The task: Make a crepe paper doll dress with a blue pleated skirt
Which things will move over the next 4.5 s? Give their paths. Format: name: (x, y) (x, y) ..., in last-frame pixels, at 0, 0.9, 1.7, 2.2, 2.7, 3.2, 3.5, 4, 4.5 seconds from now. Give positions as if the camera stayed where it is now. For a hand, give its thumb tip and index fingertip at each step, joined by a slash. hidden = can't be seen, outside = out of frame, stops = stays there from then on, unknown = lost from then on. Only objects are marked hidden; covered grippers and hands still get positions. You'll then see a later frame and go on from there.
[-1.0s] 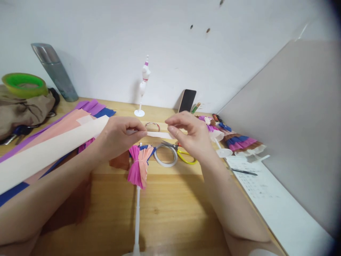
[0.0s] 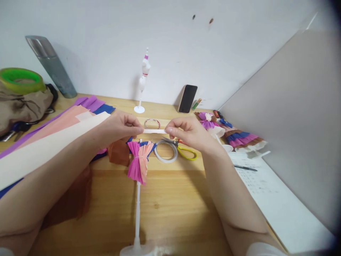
narrow white crepe paper strip: (153, 131) (154, 129) (157, 126) (153, 122) (160, 136) (148, 154) (145, 126) stops
left hand: (142, 132)/(138, 135) (144, 132)/(138, 136) (142, 136)/(136, 141) (135, 128)/(132, 132) (144, 132)/(147, 131) (162, 139)/(153, 144) (149, 120)/(146, 126) (148, 120)/(146, 125) (148, 121)/(144, 128)
right hand: (166, 129)/(169, 137) (165, 129)/(166, 133) (179, 120)/(179, 124) (180, 119)/(180, 123) (174, 120)/(170, 120) (161, 123)/(159, 115) (150, 132)/(145, 130) (151, 132)/(150, 138) (148, 136)/(146, 142)

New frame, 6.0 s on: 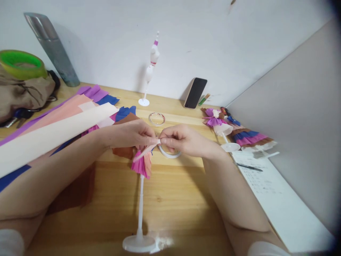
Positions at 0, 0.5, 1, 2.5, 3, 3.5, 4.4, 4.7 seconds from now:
narrow white crepe paper strip: (157, 142) (159, 141) (158, 140) (156, 127) (155, 137) (147, 150) stops
left hand: (159, 141)/(150, 152) (161, 144)/(156, 149) (156, 141)/(149, 146) (144, 130)/(136, 134) (144, 141)/(139, 143) (138, 151)/(129, 154) stops
right hand: (160, 142)/(170, 149) (163, 141)/(173, 148) (160, 142)/(165, 148) (167, 129)/(172, 136) (166, 139)/(168, 145) (156, 151)/(158, 157) (156, 153)/(157, 160) (153, 153)/(155, 160)

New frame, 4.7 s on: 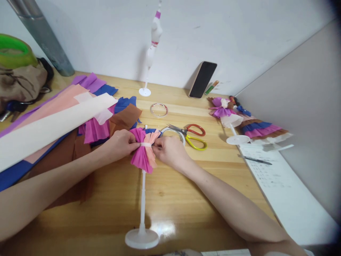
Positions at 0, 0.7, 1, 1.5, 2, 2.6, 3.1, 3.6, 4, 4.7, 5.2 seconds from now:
narrow white crepe paper strip: (147, 144) (147, 145) (146, 144) (145, 142) (150, 138) (152, 142) (156, 159) (153, 162) (151, 164) (151, 164) (158, 178)
mini mannequin in pink, peach and blue paper bodice: (144, 159) (144, 159) (144, 159) (143, 157) (146, 159) (149, 166) (150, 180) (162, 147) (144, 168) stops
left hand: (141, 144)/(128, 151) (141, 144)/(128, 151) (141, 145)/(130, 151) (142, 143)/(135, 150) (145, 138)/(140, 142) (147, 140)/(141, 142) (146, 144)/(138, 148) (144, 145)/(140, 151) (138, 191)/(131, 192) (136, 190)/(146, 185) (141, 189)/(146, 183)
right hand: (155, 147)/(157, 154) (154, 146)/(160, 154) (154, 146)/(157, 153) (153, 144)/(157, 152) (153, 140)/(155, 145) (157, 143)/(155, 143) (168, 158)/(161, 150) (170, 143)/(176, 155) (156, 183)/(158, 183) (157, 177)/(156, 179) (155, 175)/(151, 175)

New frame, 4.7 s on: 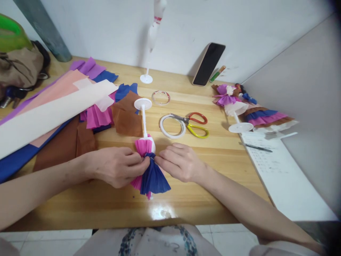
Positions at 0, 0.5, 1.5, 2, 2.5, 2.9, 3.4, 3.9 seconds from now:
narrow white crepe paper strip: (153, 148) (160, 161) (151, 159) (147, 158) (146, 157) (148, 156) stops
left hand: (139, 171)/(148, 167) (143, 170)/(148, 165) (144, 165)/(137, 169) (142, 168)/(135, 169) (144, 169)/(136, 169) (145, 167)/(141, 165) (144, 166)/(141, 165) (142, 164)/(140, 166)
right hand: (159, 160)/(158, 162) (157, 158)/(153, 159) (154, 156)/(155, 162) (153, 158)/(150, 162) (157, 158)/(148, 164) (156, 157)/(147, 158) stops

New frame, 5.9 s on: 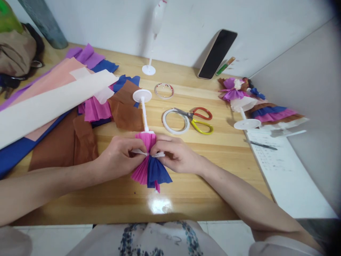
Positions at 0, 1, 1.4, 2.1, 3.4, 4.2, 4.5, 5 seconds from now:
narrow white crepe paper strip: (149, 154) (154, 154) (155, 153) (159, 154) (159, 158) (160, 158) (159, 157) (159, 155)
left hand: (143, 149)/(144, 158) (141, 155)/(146, 160) (142, 157)/(149, 162) (141, 158)/(159, 157) (148, 159)/(156, 157) unknown
right hand: (159, 155)/(156, 161) (158, 155)/(154, 160) (157, 155)/(155, 156) (159, 152)/(162, 157) (165, 150)/(168, 152) (165, 150)/(170, 152) (162, 150)/(165, 151) (161, 149)/(163, 148)

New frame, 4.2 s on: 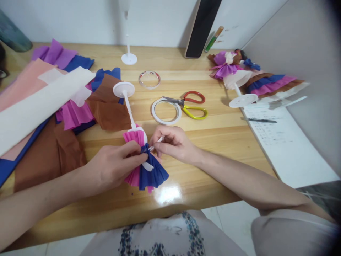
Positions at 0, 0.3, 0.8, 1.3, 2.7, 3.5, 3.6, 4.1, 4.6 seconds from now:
narrow white crepe paper strip: (149, 156) (149, 155) (147, 153) (143, 150) (139, 157) (136, 154) (134, 154) (133, 151) (134, 151)
right hand: (153, 146)/(159, 148) (149, 147)/(154, 147) (147, 147)/(151, 145) (148, 149)/(150, 147) (153, 152)/(144, 158) (148, 156)/(145, 157) (148, 154)/(144, 156) (154, 153)/(144, 159) (154, 149)/(142, 153)

